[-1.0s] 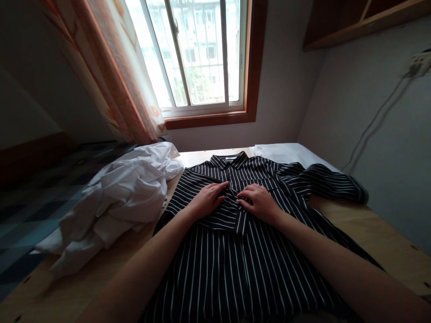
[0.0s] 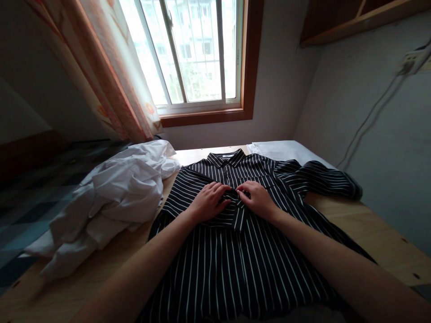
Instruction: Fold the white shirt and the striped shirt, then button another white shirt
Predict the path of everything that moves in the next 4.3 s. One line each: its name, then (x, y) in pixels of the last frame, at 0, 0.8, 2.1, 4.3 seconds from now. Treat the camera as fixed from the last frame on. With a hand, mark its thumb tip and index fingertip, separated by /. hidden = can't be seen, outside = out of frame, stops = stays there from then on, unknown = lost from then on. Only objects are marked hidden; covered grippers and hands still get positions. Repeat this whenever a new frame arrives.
left hand: (230, 201)/(232, 191) (221, 194)/(221, 184) (219, 192)/(216, 180) (238, 223)/(242, 199)

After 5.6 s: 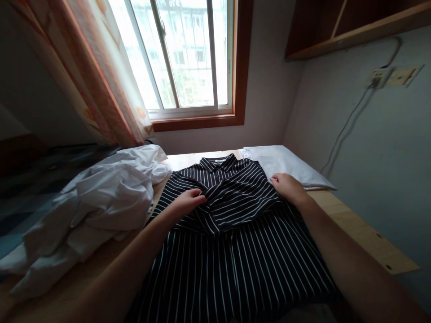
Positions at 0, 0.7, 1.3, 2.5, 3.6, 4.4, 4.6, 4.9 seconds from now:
left hand: (208, 201)/(201, 203) (211, 203)/(207, 195) (214, 205)/(210, 197) (218, 209)/(216, 197) (230, 220)/(231, 201) unknown
right hand: (272, 178)/(271, 183) (276, 175)/(278, 177) (273, 182)/(277, 188) (254, 172)/(258, 167) (228, 196)/(225, 188) (239, 185)/(242, 177) (242, 182)/(245, 175) (248, 180)/(250, 173)

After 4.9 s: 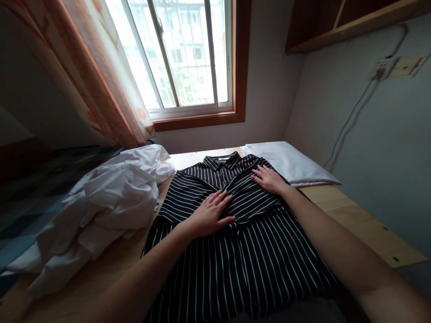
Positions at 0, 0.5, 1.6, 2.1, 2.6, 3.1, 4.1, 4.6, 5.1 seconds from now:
black shirt with white stripes: (231, 238) (232, 237) (231, 236) (232, 236) (232, 236) (232, 236) (233, 230) (232, 229) (231, 227)
left hand: (236, 220)/(233, 196) (236, 221)/(233, 197) (236, 222)/(234, 197) (237, 222)/(236, 198) (232, 215)/(231, 201) (200, 192)/(193, 182) (196, 166)/(193, 161) (205, 162)/(202, 165) (204, 157)/(200, 156)
right hand: (252, 176)/(253, 170) (251, 169)/(255, 165) (255, 165)/(256, 157) (245, 171)/(247, 167) (251, 171)/(248, 168) (257, 170)/(257, 163) unknown

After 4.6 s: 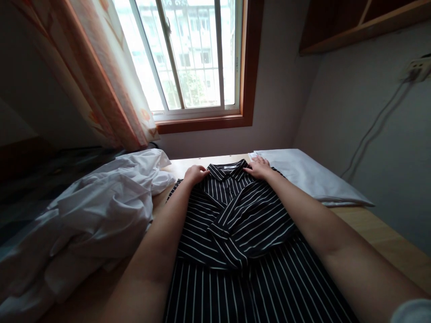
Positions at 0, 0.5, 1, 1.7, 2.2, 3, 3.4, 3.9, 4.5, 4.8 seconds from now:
black shirt with white stripes: (238, 251) (238, 253) (245, 287) (246, 296) (246, 275) (240, 251) (236, 244) (239, 243) (246, 268) (244, 267)
left hand: (210, 171)/(206, 173) (209, 166)/(205, 164) (196, 212)/(191, 210) (197, 286)/(218, 259) (208, 231)/(215, 213) (208, 198)/(209, 191) (211, 191)/(210, 185) (204, 184)/(206, 182) (190, 247)/(211, 238) outside/(222, 297)
right hand: (243, 168)/(249, 167) (247, 162)/(245, 156) (280, 203)/(278, 200) (300, 268)/(268, 256) (267, 220)/(247, 215) (244, 189)/(237, 184) (240, 182)/(233, 173) (250, 174)/(241, 170) (303, 214)/(276, 209) (320, 271)/(287, 265)

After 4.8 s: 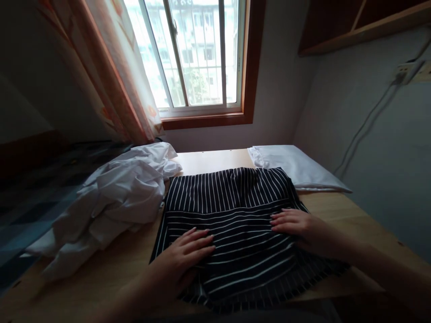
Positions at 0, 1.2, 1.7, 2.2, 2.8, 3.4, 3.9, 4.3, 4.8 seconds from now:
left hand: (193, 265)/(219, 247) (190, 282)/(216, 258) (200, 188)/(204, 180) (196, 186)/(195, 179) (208, 186)/(207, 177) (216, 196)/(212, 183) (213, 194)/(209, 182) (204, 189)/(199, 180) (194, 185)/(187, 178)
right hand: (295, 234)/(270, 229) (319, 238)/(296, 228) (280, 171)/(280, 166) (278, 168)/(275, 165) (258, 157)/(254, 153) (220, 191)/(221, 178) (233, 180)/(236, 172) (243, 177)/(246, 171) (258, 175)/(256, 169)

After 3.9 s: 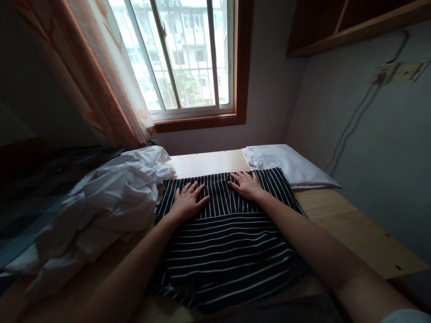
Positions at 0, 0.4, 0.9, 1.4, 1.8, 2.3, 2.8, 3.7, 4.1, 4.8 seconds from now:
left hand: (208, 197)/(204, 185) (199, 192)/(193, 183) (189, 188)/(182, 181) (188, 188)/(182, 182) (188, 188)/(182, 182) (186, 189)/(184, 182) (205, 197)/(209, 191) (219, 214)/(217, 196) (198, 197)/(192, 187) (177, 197)/(167, 199)
right hand: (228, 182)/(231, 174) (238, 178)/(241, 172) (253, 175)/(250, 170) (263, 172)/(261, 167) (271, 169)/(272, 166) (235, 194)/(231, 182) (235, 228)/(229, 212) (241, 225)/(232, 208) (250, 205)/(248, 192) (277, 183)/(284, 178)

